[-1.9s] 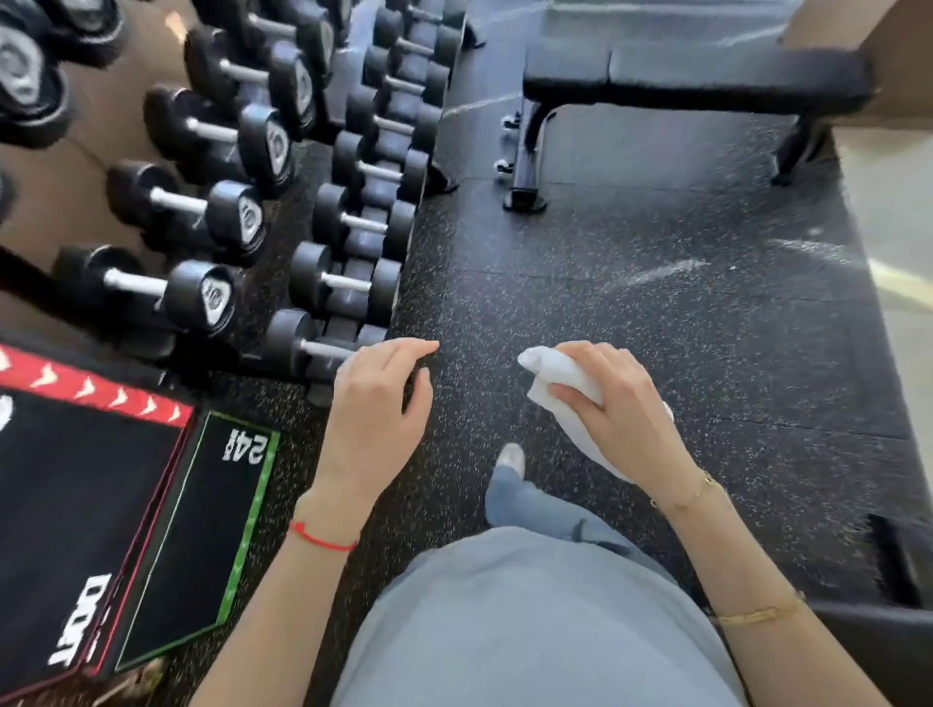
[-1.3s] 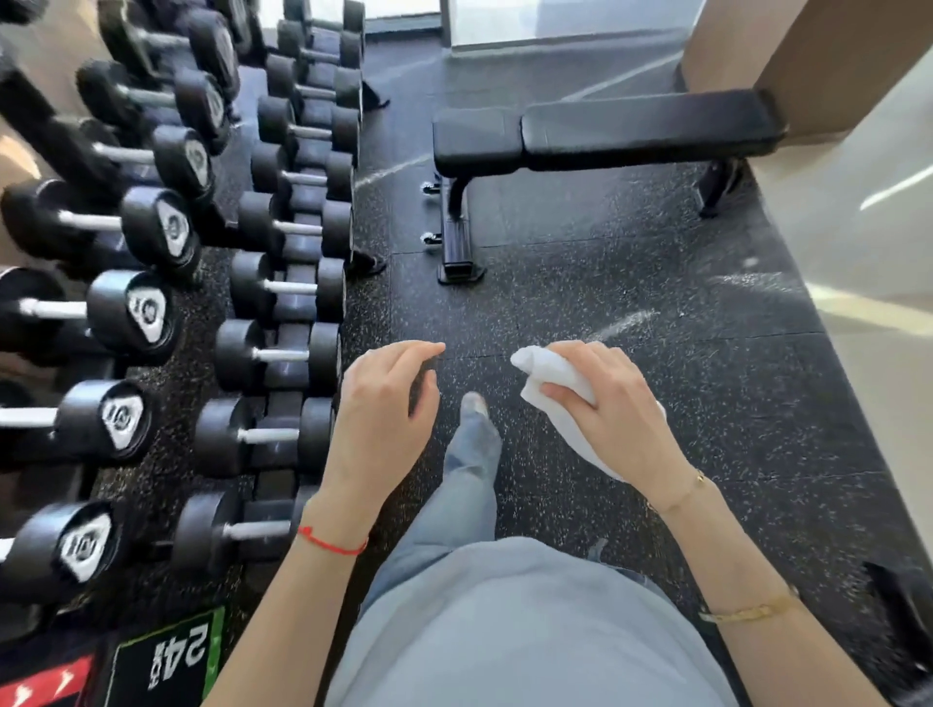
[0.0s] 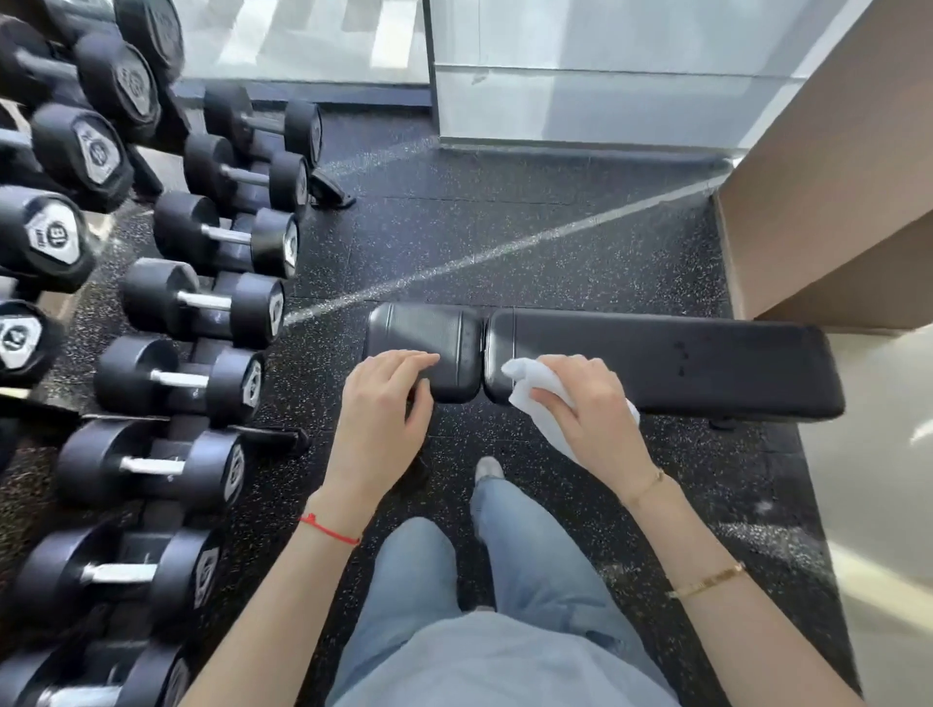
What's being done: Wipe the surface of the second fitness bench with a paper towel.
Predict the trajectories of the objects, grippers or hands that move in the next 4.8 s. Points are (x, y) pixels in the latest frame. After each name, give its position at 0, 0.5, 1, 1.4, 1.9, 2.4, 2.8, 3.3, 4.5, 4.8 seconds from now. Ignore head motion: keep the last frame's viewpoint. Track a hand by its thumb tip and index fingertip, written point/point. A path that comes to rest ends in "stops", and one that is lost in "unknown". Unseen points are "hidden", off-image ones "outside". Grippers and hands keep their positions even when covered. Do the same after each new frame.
white paper towel: (551, 399) (545, 325) (517, 363) (517, 371) (473, 345) (460, 361) (450, 346) (434, 332) (411, 334) (440, 335)
left hand: (417, 384)/(432, 361) (461, 331)/(469, 320) (460, 359)/(466, 349) (448, 365)/(452, 353) (407, 362)/(406, 349) (397, 354)/(393, 338) (395, 354)/(392, 337) (390, 355)/(389, 338) (375, 357)/(375, 343) (378, 357)/(377, 343)
right hand: (540, 387)/(540, 367) (537, 314)/(540, 306) (501, 357)/(504, 346) (495, 372)/(504, 349) (455, 344)/(452, 327) (438, 366)/(434, 342) (428, 350)/(423, 327) (412, 336)/(407, 313) (397, 343)/(384, 324) (421, 340)/(412, 319)

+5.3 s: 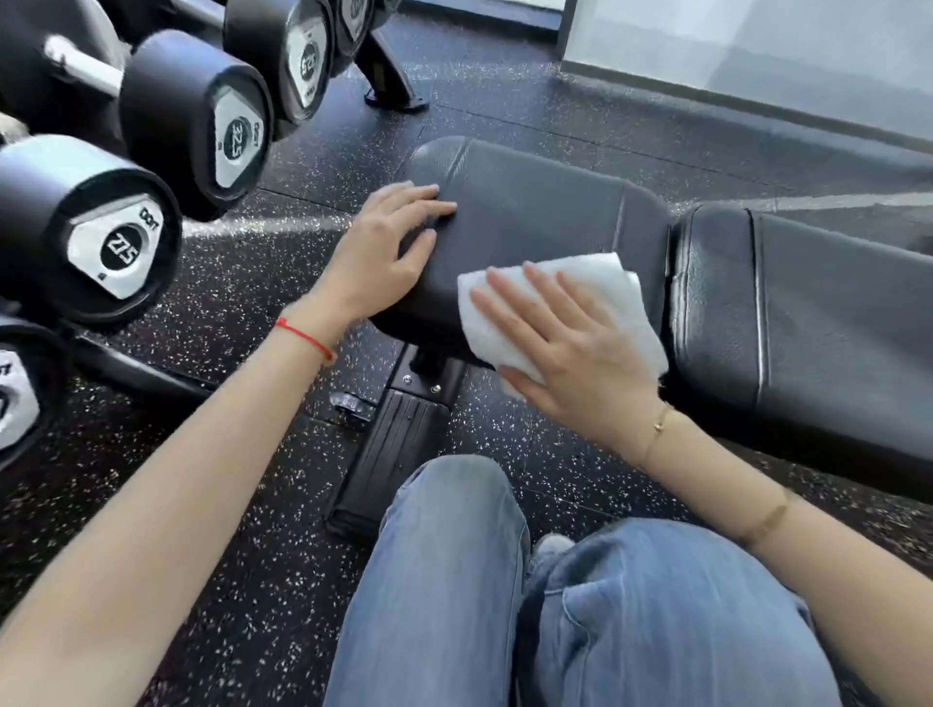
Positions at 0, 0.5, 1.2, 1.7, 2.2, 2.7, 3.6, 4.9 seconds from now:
white paper towel: (560, 318) (540, 318) (588, 331) (610, 336) (598, 305) (595, 242) (714, 290) (787, 257)
left hand: (423, 235)/(444, 208) (424, 234)/(445, 209) (421, 229)/(445, 208) (424, 232)/(447, 209) (473, 234)/(474, 200) (474, 238)/(475, 204) (547, 250)/(548, 209) (622, 262)/(635, 223)
right hand: (506, 357)/(496, 282) (477, 339)/(472, 265) (525, 357)/(532, 284) (540, 351)/(560, 277) (550, 290)/(543, 239) (545, 247)/(562, 203) (685, 319)/(681, 262) (724, 252)/(745, 210)

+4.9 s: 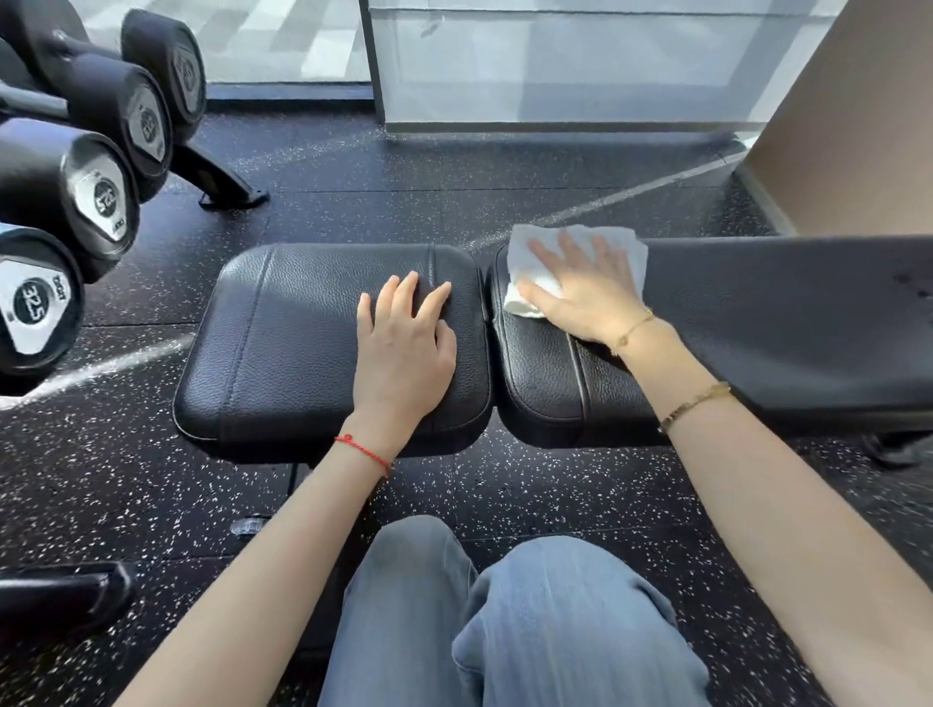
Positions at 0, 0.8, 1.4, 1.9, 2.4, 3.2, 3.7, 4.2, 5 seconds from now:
white paper towel: (576, 271) (652, 391) (706, 360) (679, 320) (619, 298) (675, 330) (686, 307) (676, 278) (765, 387)
left hand: (438, 321)/(441, 282) (462, 334)/(445, 294) (467, 337)/(447, 301) (467, 338)/(447, 303) (468, 338)/(448, 298) (554, 330)/(542, 293) (562, 339)/(552, 302) stops
right hand: (525, 283)/(533, 240) (608, 442)/(598, 372) (657, 369)/(636, 322) (639, 331)/(613, 284) (586, 315)/(558, 273) (634, 355)/(609, 298) (647, 319)/(626, 272) (638, 280)/(620, 239) (730, 447)/(709, 381)

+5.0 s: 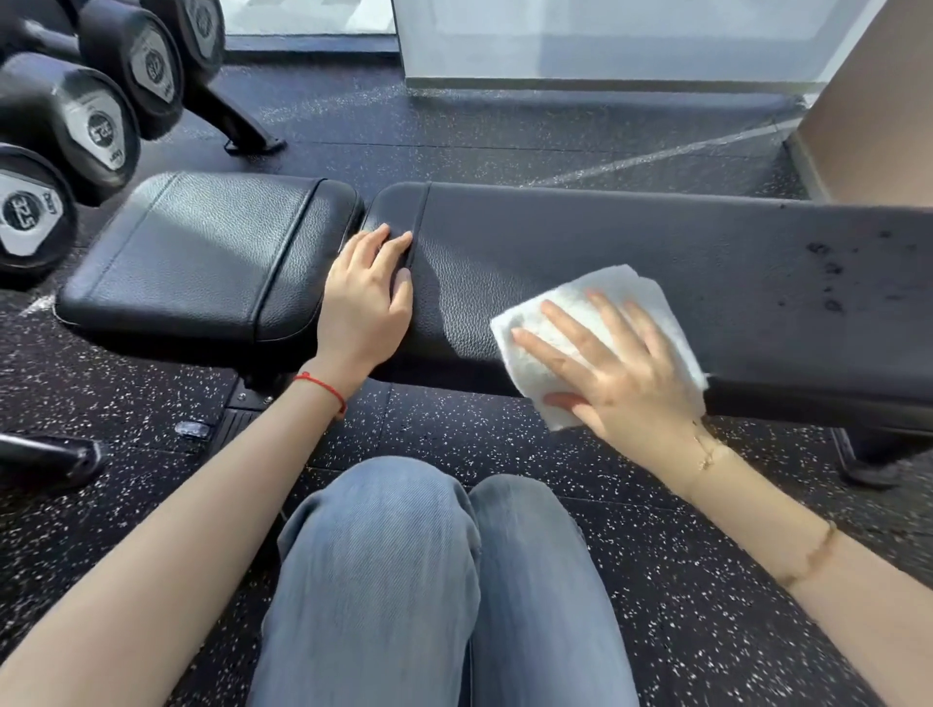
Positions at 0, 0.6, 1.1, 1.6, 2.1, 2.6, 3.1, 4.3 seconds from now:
white paper towel: (598, 344) (542, 333) (616, 318) (649, 284) (660, 293) (620, 314) (757, 304) (854, 361)
left hand: (400, 269)/(401, 236) (397, 267)/(400, 236) (398, 268)/(399, 240) (417, 271)/(424, 237) (453, 276)/(452, 242) (452, 276)/(450, 247) (605, 278)/(598, 235) (610, 279)/(605, 241)
right hand: (561, 405)/(532, 329) (488, 382)/(479, 306) (545, 320)/(552, 269) (597, 272)/(592, 232) (612, 286)/(597, 242) (574, 306)/(570, 257) (707, 285)/(710, 240) (791, 423)/(785, 336)

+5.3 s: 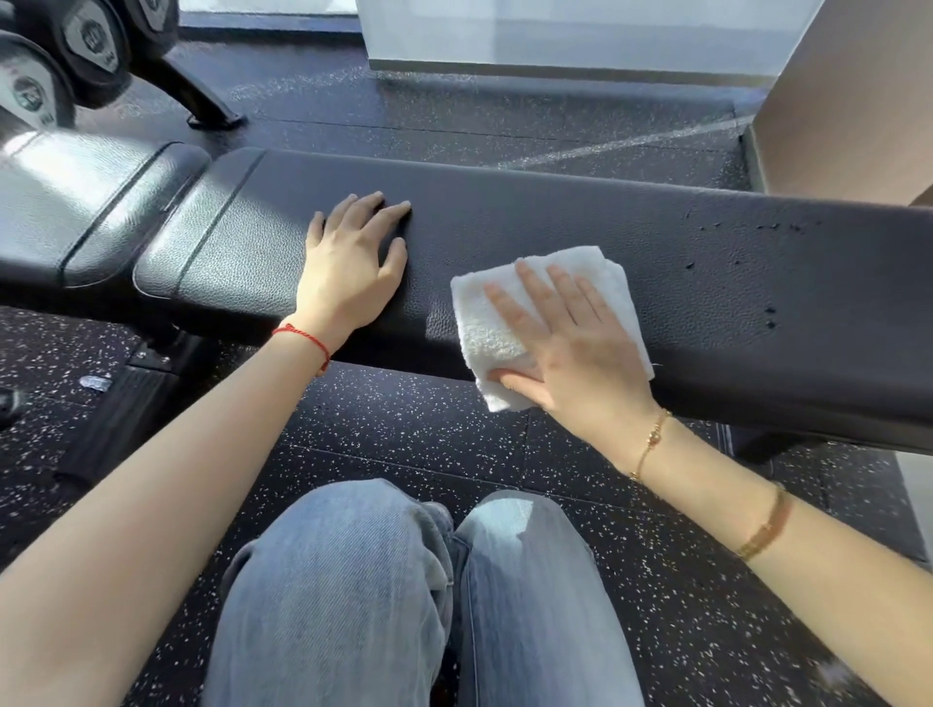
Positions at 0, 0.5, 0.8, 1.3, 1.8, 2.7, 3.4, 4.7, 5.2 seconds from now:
white paper towel: (550, 324) (599, 332) (537, 323) (501, 315) (619, 252) (762, 298) (719, 240) (645, 250) (688, 222)
left hand: (395, 238)/(401, 200) (398, 240)/(404, 202) (396, 239)/(402, 199) (396, 240)/(403, 201) (453, 235)/(457, 202) (512, 246)/(511, 208) stops
right hand: (497, 375)/(502, 283) (538, 376)/(570, 285) (484, 377)/(505, 285) (446, 367)/(470, 276) (567, 238)/(586, 193) (717, 274)/(726, 228) (674, 221)/(680, 180) (595, 227)/(604, 186) (645, 194)/(650, 164)

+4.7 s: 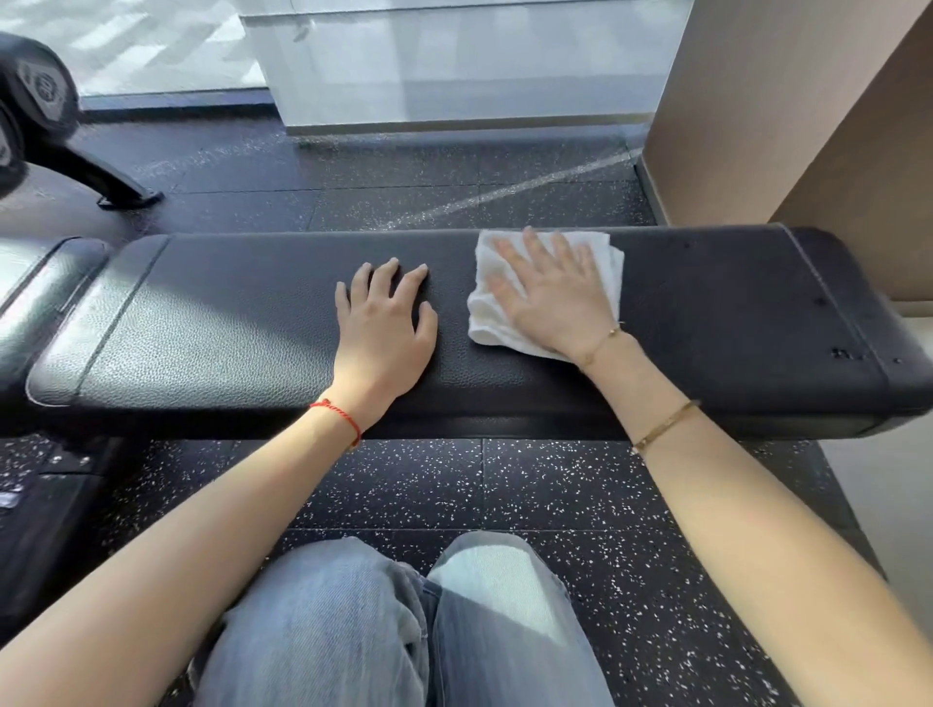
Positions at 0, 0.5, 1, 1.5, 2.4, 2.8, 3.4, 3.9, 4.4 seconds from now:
white paper towel: (547, 290) (582, 259) (623, 261) (602, 310) (551, 377) (586, 381) (614, 317) (613, 325) (580, 336)
right hand: (497, 275)/(501, 236) (539, 240)/(541, 211) (581, 242)/(584, 212) (563, 298)/(551, 256) (501, 427)/(490, 354) (534, 431)/(522, 353) (565, 298)/(558, 260) (575, 307)/(562, 267) (539, 327)/(519, 281)

